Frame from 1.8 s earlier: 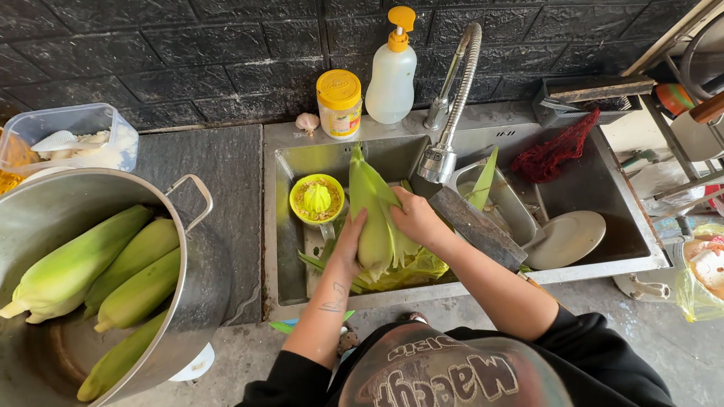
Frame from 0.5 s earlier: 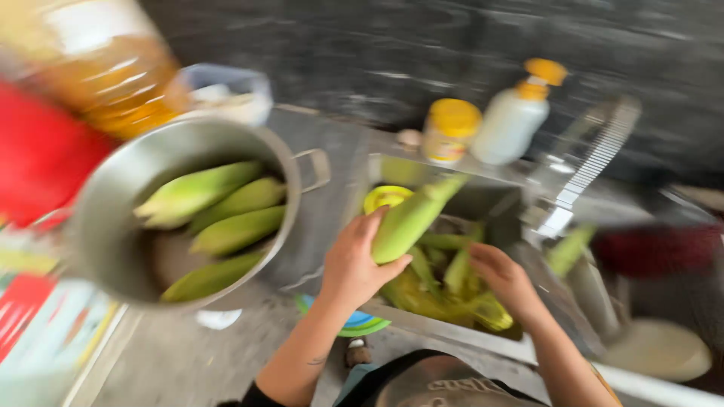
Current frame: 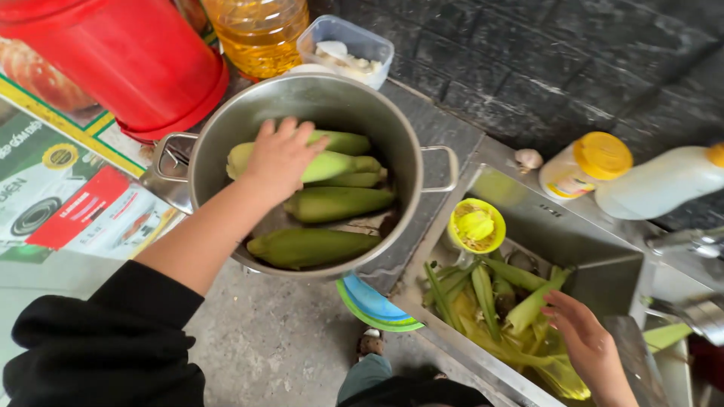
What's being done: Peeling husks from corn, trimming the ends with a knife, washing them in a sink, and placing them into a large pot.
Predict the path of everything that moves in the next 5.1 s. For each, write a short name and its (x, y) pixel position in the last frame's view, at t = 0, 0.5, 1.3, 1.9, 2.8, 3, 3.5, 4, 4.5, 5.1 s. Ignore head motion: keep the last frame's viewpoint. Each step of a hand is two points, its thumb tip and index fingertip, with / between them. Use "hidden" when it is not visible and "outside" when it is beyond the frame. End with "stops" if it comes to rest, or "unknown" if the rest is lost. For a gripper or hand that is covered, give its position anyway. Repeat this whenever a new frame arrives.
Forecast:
ear of corn in green husk: (303, 165) (294, 176) stops
ear of corn in green husk: (312, 246) (323, 235) (444, 149) (507, 281) (541, 294) (548, 294) (546, 257) (534, 250) stops
wooden-handled cleaver knife: (639, 362) (639, 362) outside (567, 380) (583, 312) (608, 365) (597, 380) (584, 309) (545, 294) (567, 301)
left hand: (299, 190)/(326, 137) (337, 245)/(344, 244) (379, 198)/(347, 109) (499, 295)/(509, 263) (519, 305)/(512, 261) (532, 287)/(513, 256) (510, 215)/(501, 222) (479, 220)/(460, 238) (486, 216)/(479, 227) (489, 215)/(486, 225)
right hand: (558, 317)/(551, 297) (552, 321)/(540, 305) outside outside (585, 355)/(584, 373) outside outside (582, 377)/(569, 379) (560, 360)/(559, 362) (575, 372)/(575, 372)

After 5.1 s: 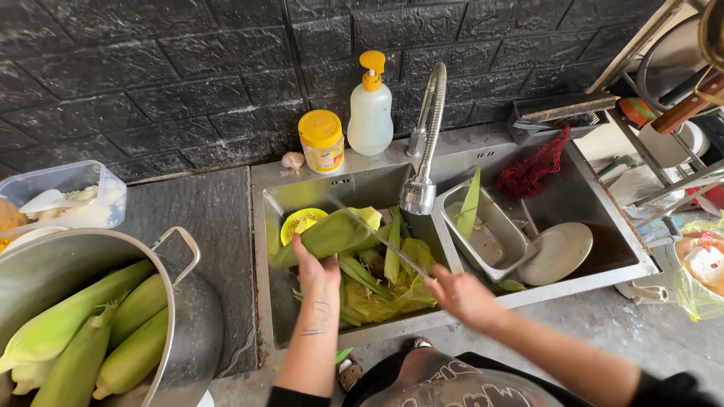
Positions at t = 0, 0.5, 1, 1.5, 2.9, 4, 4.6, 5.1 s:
ear of corn in green husk: (328, 236) (323, 229) (327, 233) (319, 239) (360, 240) (344, 247) (352, 247) (362, 247)
wooden-handled cleaver knife: (390, 245) (384, 232) (380, 238) (387, 251) (460, 258) stops
green corn husk leaf: hidden hidden hidden hidden hidden hidden (369, 257) (382, 228)
left hand: (295, 232)/(310, 235) (309, 226)/(304, 217) (276, 242)/(294, 227) (261, 250)/(291, 233) (375, 226)/(332, 232) (336, 246)/(326, 228) (309, 252)/(356, 229) (332, 254)/(345, 240)
right hand: (426, 291)/(432, 287) (410, 275)/(412, 297) (408, 281)/(421, 297) (413, 294)/(423, 311) (383, 262)/(381, 235) (369, 281)/(374, 269) (372, 248)/(371, 256) (398, 226)/(391, 225)

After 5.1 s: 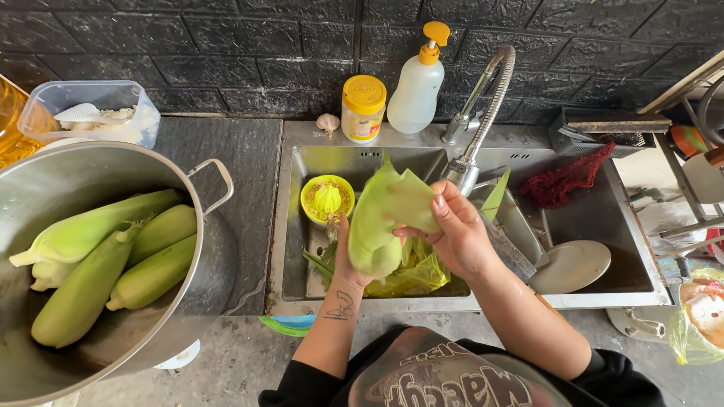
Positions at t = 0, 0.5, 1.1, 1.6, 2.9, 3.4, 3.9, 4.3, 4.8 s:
ear of corn in green husk: (373, 224) (353, 233) (344, 261) (334, 273) (470, 332) stops
large steel pot: (93, 271) (93, 271) (93, 271) (93, 271) (87, 278) (201, 271) (296, 265) (402, 272) (406, 273)
flexible chrome faucet: (490, 113) (490, 113) (490, 113) (490, 113) (490, 113) (490, 113) (472, 116) (468, 113) (481, 114)
green corn husk leaf: (409, 201) (449, 117) (348, 242) (348, 242) (348, 242) (348, 242) hidden hidden hidden
left hand: (351, 219)/(366, 210) (340, 228)/(337, 213) (337, 294)/(338, 243) (321, 321)/(317, 266) outside unknown
right hand: (436, 196)/(427, 196) (469, 155)/(467, 154) (367, 238)/(368, 205) (394, 197)/(382, 201) (472, 225)/(467, 207) (490, 175)/(490, 159) (464, 119)/(464, 116) (471, 130)/(462, 120) (512, 227)/(509, 211)

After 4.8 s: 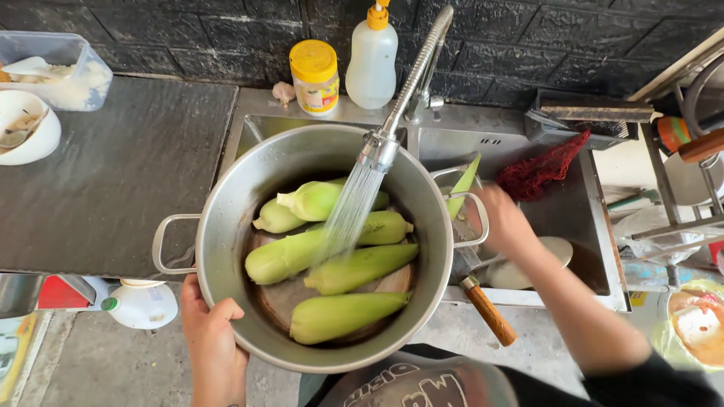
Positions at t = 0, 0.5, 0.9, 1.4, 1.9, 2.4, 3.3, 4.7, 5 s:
large ear of corn in green husk: (328, 200) (328, 200) (328, 200) (328, 200) (328, 200) (364, 214) (377, 219) stops
large steel pot: (325, 249) (355, 252) (396, 257) (418, 243) (415, 264) stops
wooden-handled cleaver knife: (473, 283) (493, 258) (536, 260) (600, 259) (574, 247) stops
plastic jar with yellow label: (317, 90) (317, 90) (317, 90) (317, 90) (317, 90) (317, 90) (301, 84) (343, 235) (331, 217)
yellow jar lid: (313, 59) (313, 59) (313, 59) (313, 59) (313, 59) (313, 59) (300, 58) (357, 219) (232, 222)
left hand: (237, 314)/(213, 274) (265, 309)/(243, 272) (303, 300)/(284, 260) (322, 263)/(298, 229) (257, 216)/(237, 183) (221, 207)/(212, 177) (327, 93)/(270, 49) (305, 162)/(360, 182) (289, 156)/(332, 163)
right hand: (468, 215)/(468, 198) (500, 285)/(505, 261) (540, 282)/(545, 260) (582, 317)/(603, 306) (448, 223)/(445, 179) (387, 245)/(388, 204) (391, 232)/(400, 221) (391, 224)/(377, 150) (354, 289)/(340, 279)

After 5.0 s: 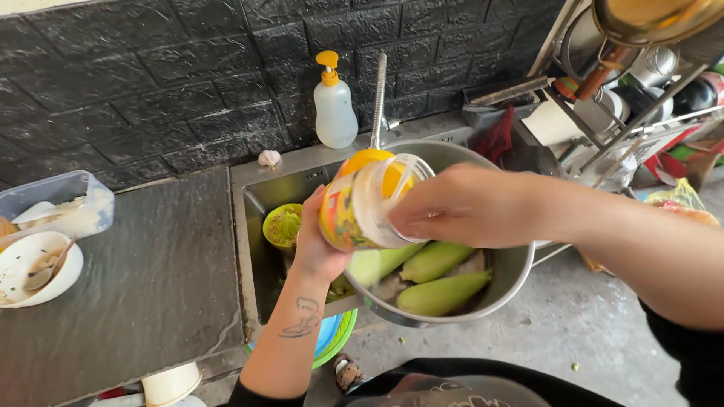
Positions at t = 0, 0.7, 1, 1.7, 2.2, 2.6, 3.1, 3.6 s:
plastic jar with yellow label: (368, 206) (367, 192) (311, 186) (302, 191) (304, 206) (388, 203) (382, 206) (266, 170)
yellow jar lid: (368, 164) (368, 164) hidden hidden hidden (418, 145) (385, 136) (265, 126)
left hand: (322, 173)/(353, 169) (315, 170)/(349, 185) (259, 186)/(300, 187) (248, 190)/(287, 195) (254, 196)/(299, 206) (337, 190)/(374, 209) (320, 199)/(369, 211) (265, 209)/(179, 176)
right hand: (412, 232)/(398, 234) (375, 189)/(356, 185) (409, 173)/(400, 174) (375, 221)/(371, 218) (374, 194)/(373, 197) (435, 139)/(392, 127) (414, 163)/(377, 95) (247, 113)/(244, 124)

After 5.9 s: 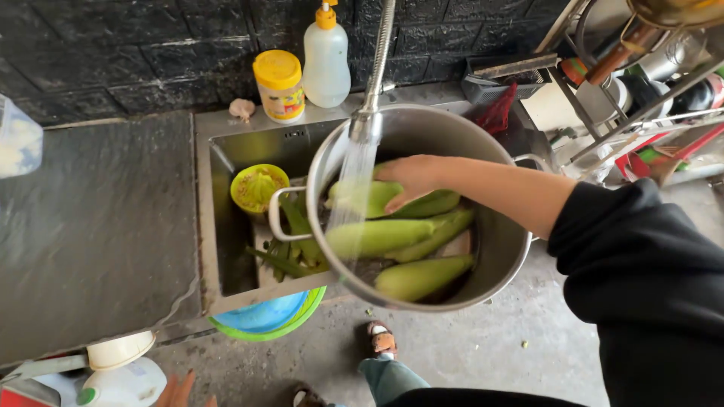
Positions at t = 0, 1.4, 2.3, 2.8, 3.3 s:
large ear of corn in green husk: (376, 198) (387, 181) (398, 176) stops
flexible chrome faucet: (379, 57) (379, 57) (368, 66) (388, 80) (388, 83)
left hand: (213, 390)/(194, 365) (251, 325)/(239, 303) (354, 169)/(349, 181) (397, 139)/(386, 139) (288, 216)/(283, 205)
right hand: (386, 210)/(373, 172) (378, 200)/(386, 207) (429, 72)/(422, 88) (430, 69)/(426, 78) (384, 104)/(384, 110)

